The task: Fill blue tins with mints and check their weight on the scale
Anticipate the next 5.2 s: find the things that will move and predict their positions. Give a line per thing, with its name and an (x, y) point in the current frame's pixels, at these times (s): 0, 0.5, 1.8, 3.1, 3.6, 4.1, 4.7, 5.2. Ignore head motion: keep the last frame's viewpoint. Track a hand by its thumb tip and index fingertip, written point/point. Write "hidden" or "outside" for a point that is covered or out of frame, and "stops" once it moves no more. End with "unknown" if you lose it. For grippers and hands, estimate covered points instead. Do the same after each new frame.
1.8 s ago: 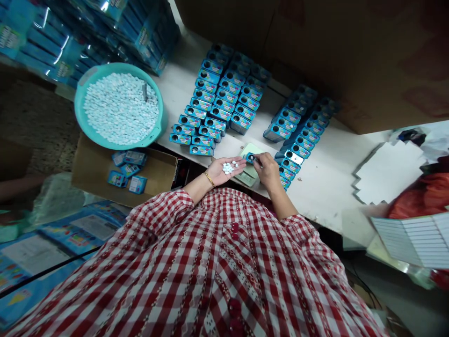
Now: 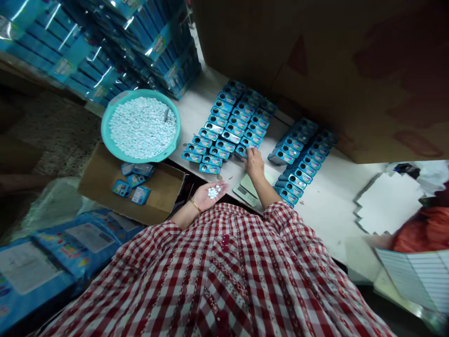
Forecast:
blue mint tin: (281, 157) (277, 160) (261, 183) (261, 183) (261, 183) (261, 183) (261, 183) (257, 180)
handful of white mints: (214, 192) (220, 191) (216, 201) (217, 202) (223, 198) (226, 194) (216, 194) (212, 193)
left hand: (217, 184)/(223, 180) (223, 184)/(230, 181) (221, 193)/(225, 192) (223, 190)/(232, 189) (226, 189)/(233, 188) (228, 186)/(238, 184) (220, 188)/(224, 185) (216, 186)/(220, 184)
right hand: (244, 157)/(245, 149) (280, 163)/(278, 163) (220, 204)/(217, 203) (222, 203)/(216, 199) (236, 196)/(231, 194) (263, 182)/(257, 180) (266, 187)/(271, 176) (260, 185)/(260, 175)

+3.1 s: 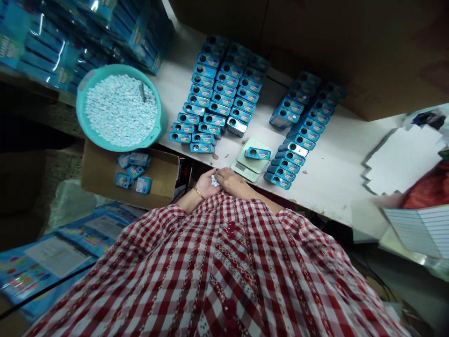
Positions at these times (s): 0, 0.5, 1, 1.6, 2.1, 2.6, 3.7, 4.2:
blue mint tin: (257, 154) (257, 154) (257, 154) (257, 154) (253, 153) (231, 135) stops
handful of white mints: (214, 181) (219, 176) (222, 172) (212, 173) (207, 172) (206, 171) (213, 180) (213, 182)
left hand: (218, 168)/(228, 166) (222, 167)/(228, 164) (223, 163)/(233, 160) (215, 166)/(218, 163) (211, 165)/(214, 162) (209, 163)/(212, 160) (217, 167)/(224, 166) (218, 172)/(220, 171)
right hand: (218, 181)/(213, 178) (231, 171)/(226, 171) (258, 153)/(253, 152) (264, 158)/(267, 146) (257, 158)/(256, 148) (257, 128)/(257, 122) (218, 180)/(213, 178) (217, 182)/(211, 181)

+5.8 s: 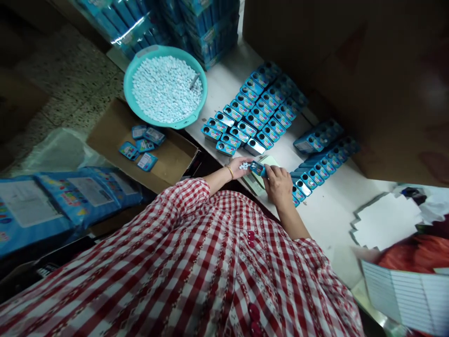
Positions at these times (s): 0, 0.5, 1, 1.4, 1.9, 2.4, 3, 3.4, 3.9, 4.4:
blue mint tin: (259, 169) (251, 171) (255, 174) (256, 176) (273, 173) (274, 174) (274, 174) (274, 174) (265, 173) (277, 173)
handful of white mints: (244, 166) (239, 167) (241, 169) (243, 170) (234, 168) (228, 175) (227, 175) (229, 174) (238, 169) (244, 174)
left hand: (248, 159)/(252, 159) (241, 159)/(245, 161) (244, 162)/(247, 163) (247, 163)/(252, 164) (237, 162)/(243, 162) (231, 170)/(236, 168) (230, 169)/(236, 170) (232, 169)/(237, 168) (240, 162)/(246, 162) (247, 167)/(254, 168)
right hand: (264, 177)/(265, 164) (255, 177)/(255, 167) (259, 181)/(259, 169) (262, 183)/(262, 171) (274, 178)/(279, 173) (301, 189)/(304, 181) (292, 183)/(295, 176) (274, 182)/(283, 172) (267, 178)/(271, 171) (260, 179)/(259, 169)

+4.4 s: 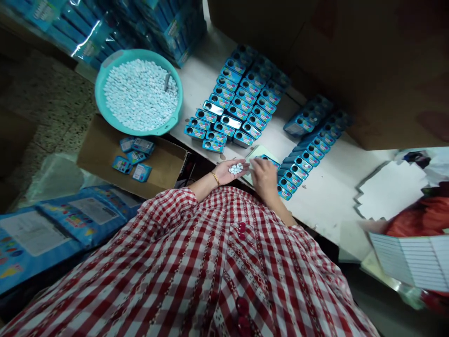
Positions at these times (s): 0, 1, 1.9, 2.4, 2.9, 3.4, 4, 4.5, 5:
blue mint tin: (267, 161) (267, 161) (267, 161) (267, 161) (267, 161) (267, 161) (267, 161) (265, 162) (236, 149)
handful of white mints: (236, 168) (231, 175) (239, 172) (233, 170) (218, 171) (215, 173) (228, 178) (210, 174) (208, 174)
left hand: (238, 161)/(245, 161) (234, 168)/(243, 167) (243, 164)/(251, 163) (238, 163)/(247, 162) (222, 164)/(227, 161) (218, 166)/(223, 166) (231, 170)/(236, 172) (213, 165)/(213, 169) (212, 165)/(212, 168)
right hand: (252, 171)/(250, 161) (243, 178)/(238, 172) (251, 170)/(246, 168) (268, 160)/(263, 160) (258, 183)/(254, 181) (256, 179)/(258, 173) (247, 177)/(246, 174) (266, 168)/(269, 159) (236, 155)/(237, 146)

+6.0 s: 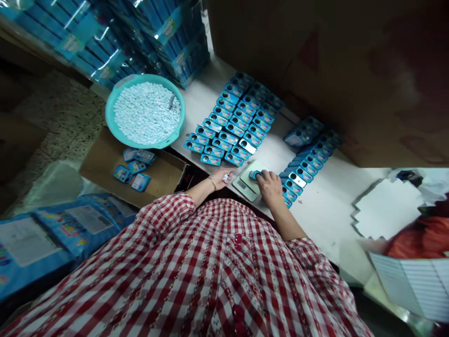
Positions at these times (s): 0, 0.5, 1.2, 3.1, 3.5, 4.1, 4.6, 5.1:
handful of white mints: (227, 177) (217, 195) (224, 194) (242, 176) (244, 176) (244, 173) (224, 180) (221, 186)
left hand: (234, 171)/(235, 170) (225, 186)/(229, 187) (230, 186)/(234, 186) (245, 167)/(252, 165) (248, 168)/(254, 164) (248, 167)/(251, 165) (225, 174)/(231, 172) (223, 180)/(227, 179)
right hand: (259, 182)/(258, 177) (221, 197)/(216, 192) (227, 195)/(223, 192) (244, 184)/(242, 182) (251, 181)/(247, 178) (260, 186)/(259, 175) (264, 189)/(269, 178) (258, 205)/(254, 204)

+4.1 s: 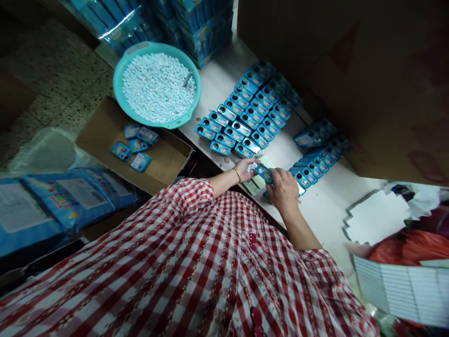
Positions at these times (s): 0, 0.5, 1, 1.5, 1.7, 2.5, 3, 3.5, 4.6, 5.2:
blue mint tin: (265, 174) (270, 176) (269, 175) (269, 175) (269, 175) (269, 175) (269, 175) (269, 175) (250, 170) (243, 153)
handful of white mints: (252, 167) (231, 171) (227, 176) (230, 178) (235, 188) (238, 183) (233, 179) (230, 176) (214, 175) (229, 168)
left hand: (256, 160)/(261, 160) (233, 164)/(239, 164) (230, 171)/(235, 170) (235, 176)/(238, 173) (243, 187)/(248, 183) (242, 184)/(249, 180) (238, 179)/(245, 173) (234, 175)/(240, 169) (220, 173)/(224, 167) (234, 167)/(234, 162)
right hand: (268, 181)/(269, 170) (269, 185)/(276, 174) (262, 200)/(258, 198) (272, 190)/(269, 186) (243, 190)/(239, 182) (269, 173)/(266, 169) (277, 174)/(273, 172) (278, 174)/(274, 172) (251, 175)/(253, 165) (307, 145)/(310, 137)

